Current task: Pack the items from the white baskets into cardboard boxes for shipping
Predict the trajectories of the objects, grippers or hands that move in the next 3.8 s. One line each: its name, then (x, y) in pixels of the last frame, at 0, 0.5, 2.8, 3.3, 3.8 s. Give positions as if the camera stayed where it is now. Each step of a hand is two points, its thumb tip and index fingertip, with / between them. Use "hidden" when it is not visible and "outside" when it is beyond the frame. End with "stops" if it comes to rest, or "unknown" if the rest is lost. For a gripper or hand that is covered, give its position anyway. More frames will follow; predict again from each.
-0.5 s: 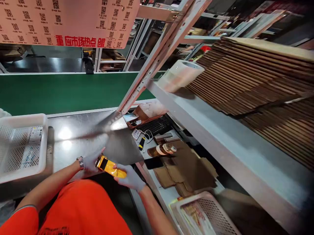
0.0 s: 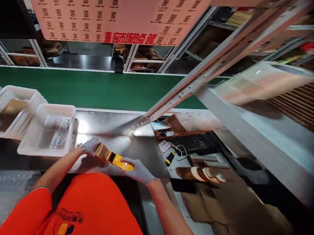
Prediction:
yellow tape dispenser: (119, 161) (103, 155) (127, 142) stops
white shipping label: (64, 124) (64, 124) (61, 119) (66, 116) (95, 143)
left hand: (96, 158)/(101, 148) (92, 162)/(96, 145) (66, 126)/(66, 121) (68, 124)/(69, 121) (98, 152)/(99, 151)
right hand: (123, 170)/(119, 163) (105, 161)/(103, 155) unknown

